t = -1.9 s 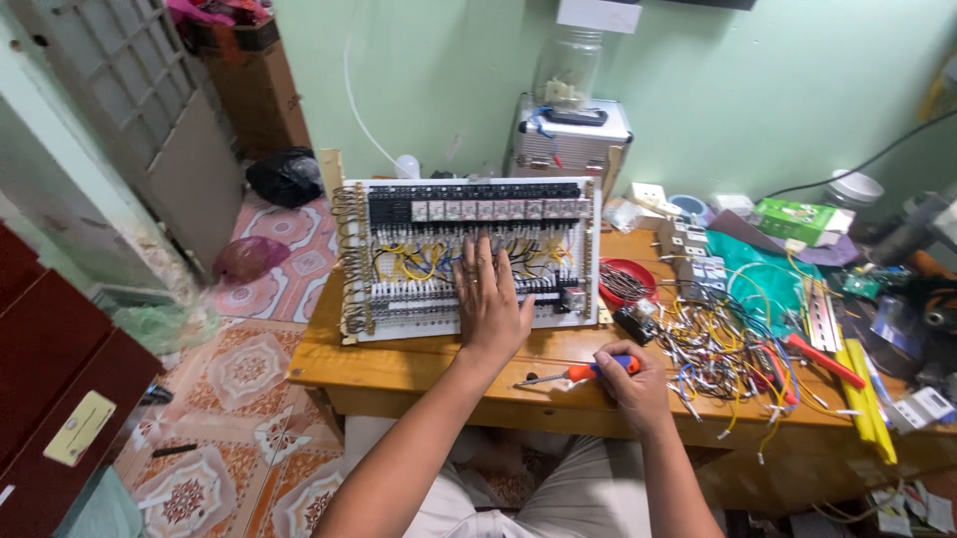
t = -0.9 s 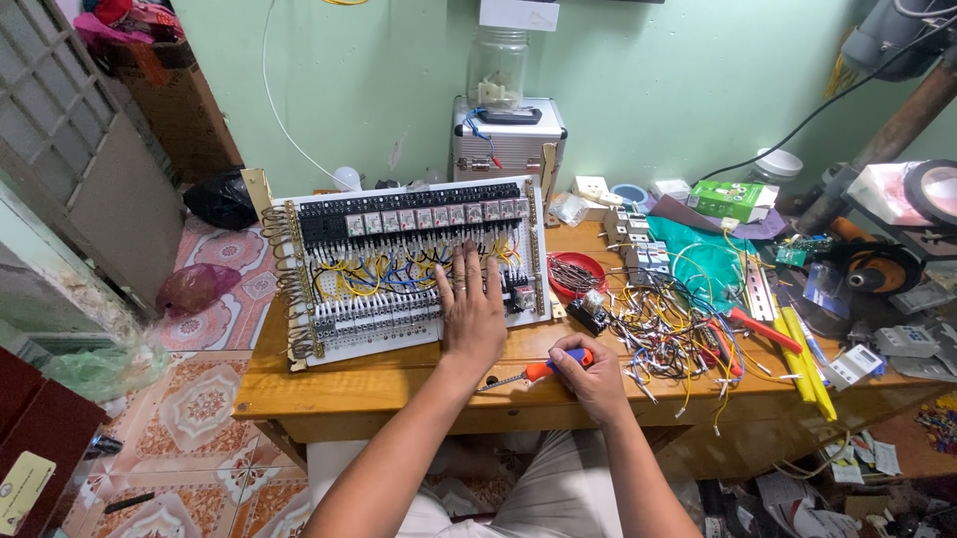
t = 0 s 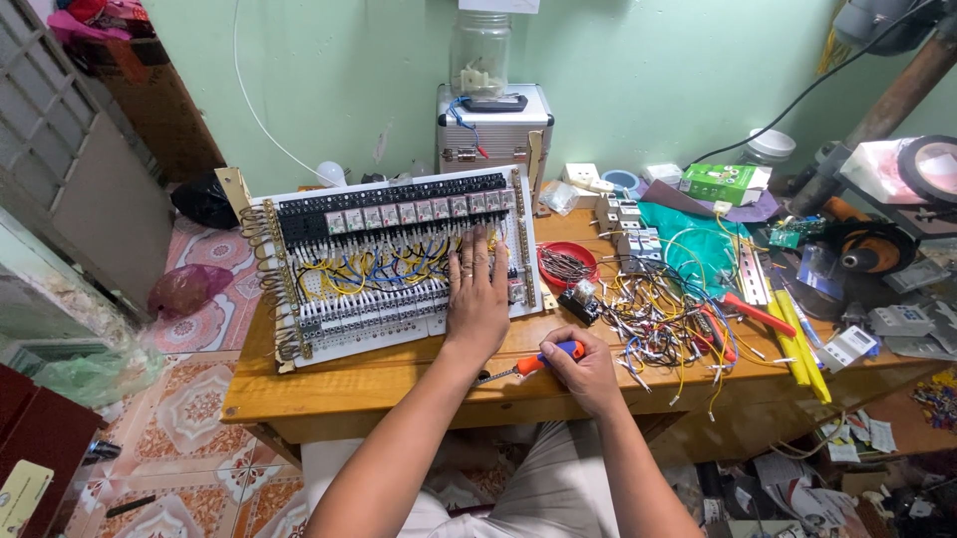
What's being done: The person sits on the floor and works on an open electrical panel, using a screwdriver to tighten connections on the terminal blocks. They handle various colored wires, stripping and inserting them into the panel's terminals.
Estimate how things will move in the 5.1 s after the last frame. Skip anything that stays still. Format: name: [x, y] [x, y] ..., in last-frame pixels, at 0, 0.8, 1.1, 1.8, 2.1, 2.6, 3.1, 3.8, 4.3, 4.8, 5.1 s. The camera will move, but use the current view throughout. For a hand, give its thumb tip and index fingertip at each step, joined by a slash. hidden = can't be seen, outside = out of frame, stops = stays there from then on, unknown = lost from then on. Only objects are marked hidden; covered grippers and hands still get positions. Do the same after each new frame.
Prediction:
orange and blue screwdriver: [532, 363] [543, 357] [546, 355] [575, 353] [576, 353] [579, 354] [551, 358] [563, 376] [433, 442] [433, 449] [441, 446]
long yellow wire: hidden hidden hidden hidden hidden [707, 208] [778, 76] [501, 251] [384, 363] [369, 391] [380, 476]
left hand: [494, 288]/[500, 245] [603, 298]/[601, 279] [592, 272]/[590, 262] [624, 247]/[643, 215] [635, 232]/[633, 235] [674, 198]/[671, 198] [730, 53]/[738, 46] [478, 270]/[478, 263] [360, 408]/[359, 393] [387, 431]/[363, 375] [378, 449]/[377, 434]
right hand: [545, 341]/[544, 344] [543, 345]/[549, 344] [547, 340]/[553, 343] [550, 352]/[559, 359] [548, 349]/[555, 356] [552, 345]/[552, 351] [553, 342]/[557, 349] [566, 341]/[568, 351] [393, 448]/[387, 438] [387, 454]/[395, 459] [392, 453]/[402, 457]

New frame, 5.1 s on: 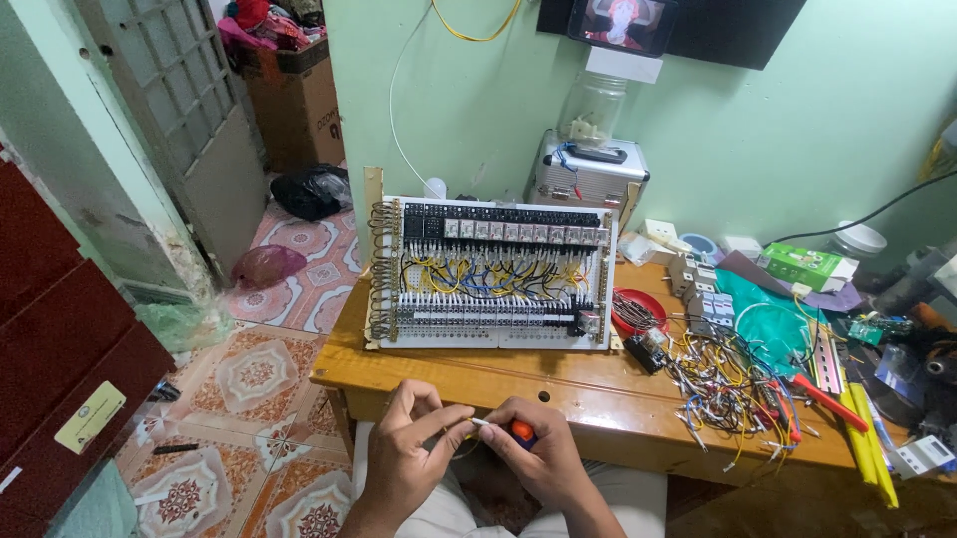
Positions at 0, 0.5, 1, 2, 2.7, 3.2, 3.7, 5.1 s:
orange and blue screwdriver: [522, 433] [531, 400] [520, 305] hidden hidden hidden hidden hidden
long yellow wire: [467, 445] [456, 451] [421, 370] [428, 334] [437, 335] [431, 336] stops
left hand: [469, 421]/[470, 408] [462, 376]/[462, 372] [402, 250]/[393, 237] [405, 264]/[400, 250] [409, 265]/[405, 251] [405, 263]/[406, 252] [401, 267]/[398, 249] [401, 266]/[397, 254]
right hand: [480, 428]/[485, 435] [529, 418]/[506, 388] [495, 327]/[501, 302] [389, 252]/[390, 249] [392, 267]/[369, 246] [388, 258]/[367, 241] [391, 241]/[367, 229] [374, 246]/[369, 239]

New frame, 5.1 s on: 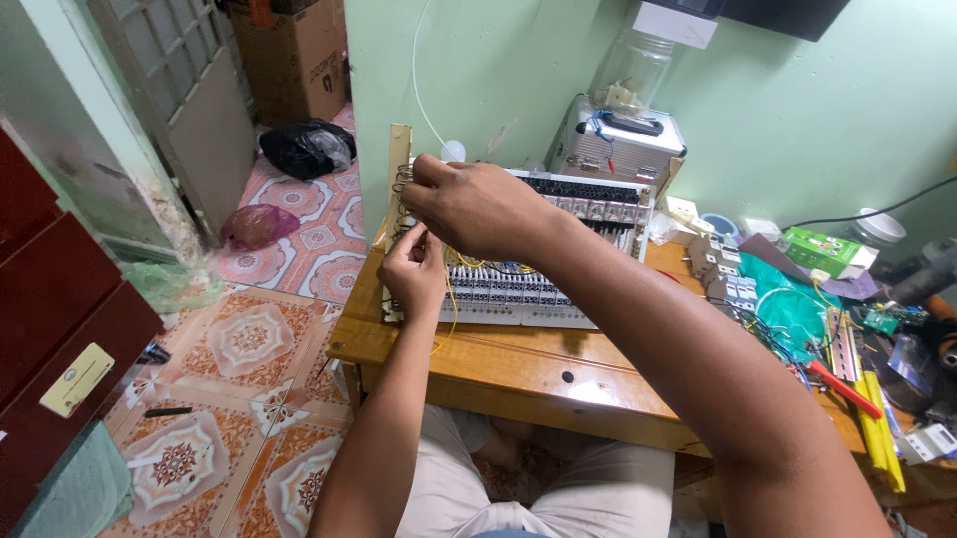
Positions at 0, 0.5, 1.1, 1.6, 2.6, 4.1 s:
orange and blue screwdriver: hidden hidden hidden hidden [475, 203] [581, 334]
long yellow wire: [453, 308] [455, 307] [451, 315] [450, 314] [452, 310] [468, 325]
white electrical panel with relays: [520, 251] [520, 251] [520, 251] [520, 251] [520, 251] [542, 267]
left hand: [429, 235]/[424, 222] [427, 239]/[432, 227] [426, 238]/[436, 230] [425, 236]/[434, 230] [432, 236]/[428, 223] [447, 251]/[441, 242]
right hand: [420, 213]/[413, 205] [423, 217]/[408, 210] [416, 222]/[408, 214] [427, 221]/[423, 201] [457, 218]/[462, 198] [578, 331]/[572, 303]

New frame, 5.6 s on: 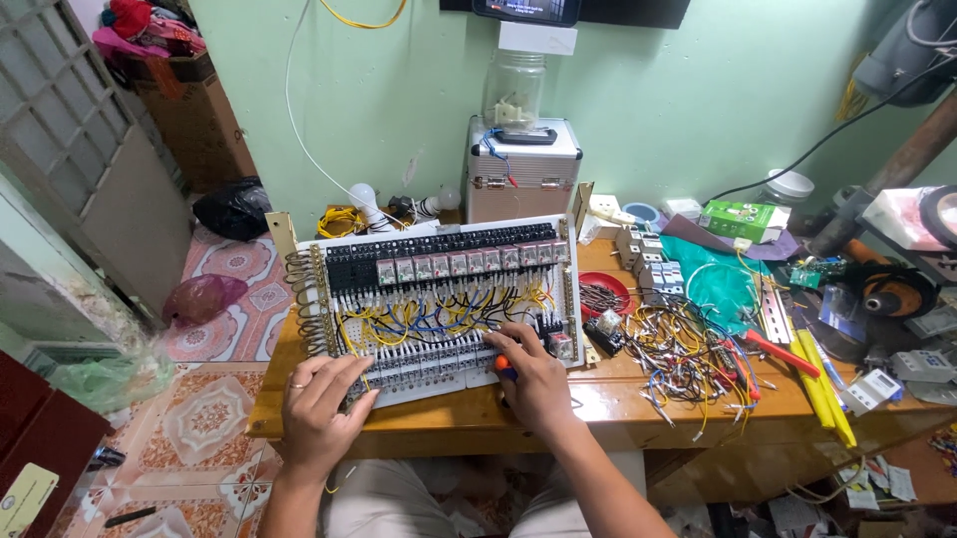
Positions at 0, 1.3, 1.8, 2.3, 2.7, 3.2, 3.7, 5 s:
orange and blue screwdriver: [504, 369] [489, 494] outside [545, 246] [529, 154] [495, 180] [507, 192] [505, 199]
long yellow wire: [363, 389] [388, 428] [379, 458] [339, 272] [354, 226] [372, 217] [379, 225] [370, 223]
left hand: [373, 385]/[368, 359] [360, 500]/[384, 467] [357, 445]/[361, 437] [291, 293]/[294, 286] [311, 264]/[309, 257] [303, 272]/[318, 254] [301, 274]/[327, 256] [300, 259]/[333, 248]
right hand: [498, 366]/[487, 339] outside outside/[470, 511] [484, 234]/[499, 235] [480, 139]/[491, 145] [468, 183]/[478, 184] [487, 206]/[493, 203] [489, 216]/[492, 208]

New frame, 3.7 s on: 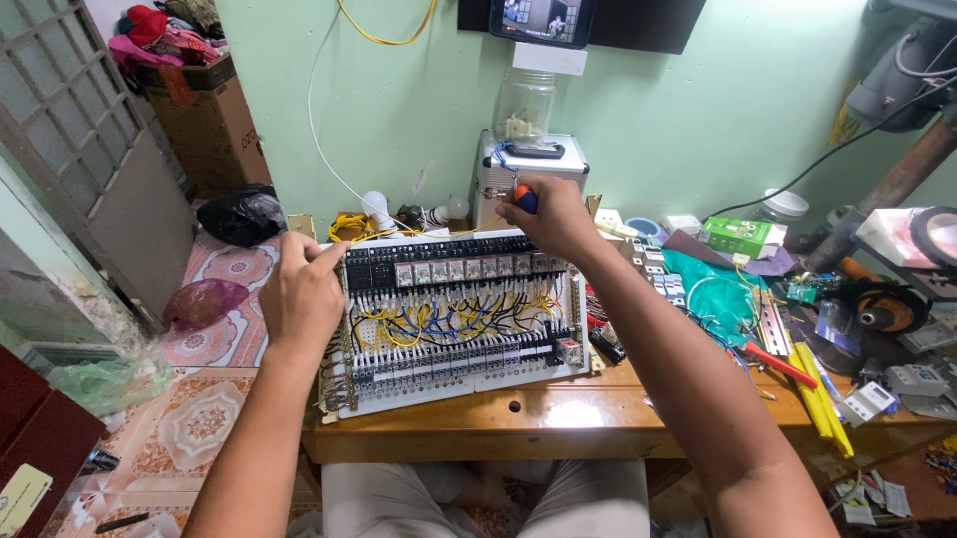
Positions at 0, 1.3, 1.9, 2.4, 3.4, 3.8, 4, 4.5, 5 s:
orange and blue screwdriver: [523, 197] [521, 205] [508, 215] [505, 217] [508, 219] [509, 217] [516, 217] [526, 213] [533, 211]
long yellow wire: [401, 226] [391, 225] [404, 226] [340, 224] [328, 259] stops
left hand: [323, 271]/[349, 255] [323, 257]/[354, 247] [365, 251]/[384, 250] [406, 238]/[426, 244] [486, 225]/[500, 201] [489, 229]/[504, 218] [501, 232]/[508, 219] stops
right hand: [504, 210]/[510, 208] [505, 220]/[508, 213] [508, 231]/[504, 215] [503, 232]/[499, 215] [502, 232]/[510, 209] [504, 233]/[502, 214] [508, 234]/[500, 218] [505, 229]/[501, 221] [517, 236]/[517, 221]

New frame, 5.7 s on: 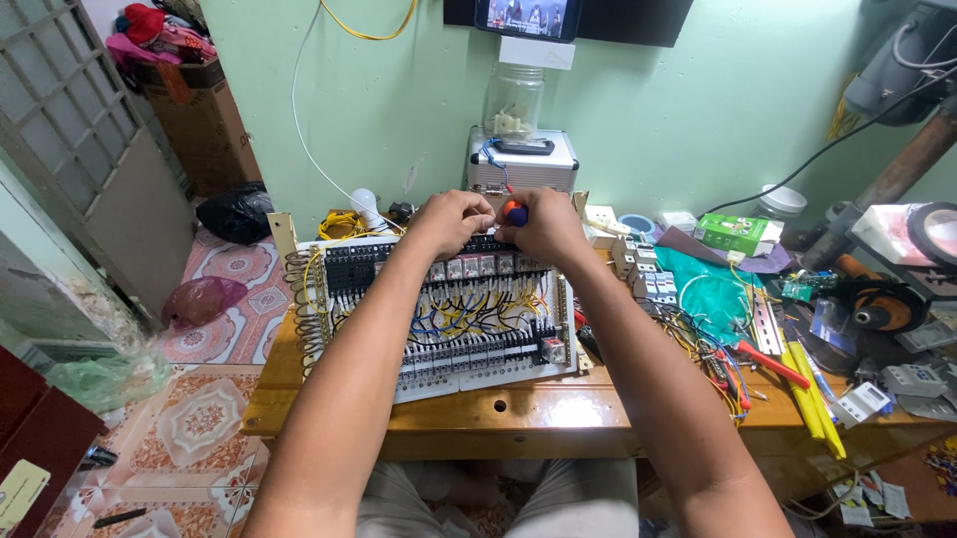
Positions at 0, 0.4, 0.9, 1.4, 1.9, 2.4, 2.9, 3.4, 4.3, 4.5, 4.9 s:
orange and blue screwdriver: [513, 214] [519, 213] [517, 215] [511, 218] [533, 208] [591, 253] [583, 244] [556, 245] [528, 244] [516, 252] [502, 244]
right hand: [501, 238]/[501, 224] [504, 234]/[501, 222] [502, 236]/[500, 224] [495, 236]/[495, 227] [515, 223]/[509, 213] [589, 255]/[592, 226] [588, 253]/[595, 237] [559, 259]/[565, 238] [517, 266]/[518, 252] [493, 275]/[497, 263] [500, 277]/[483, 260]

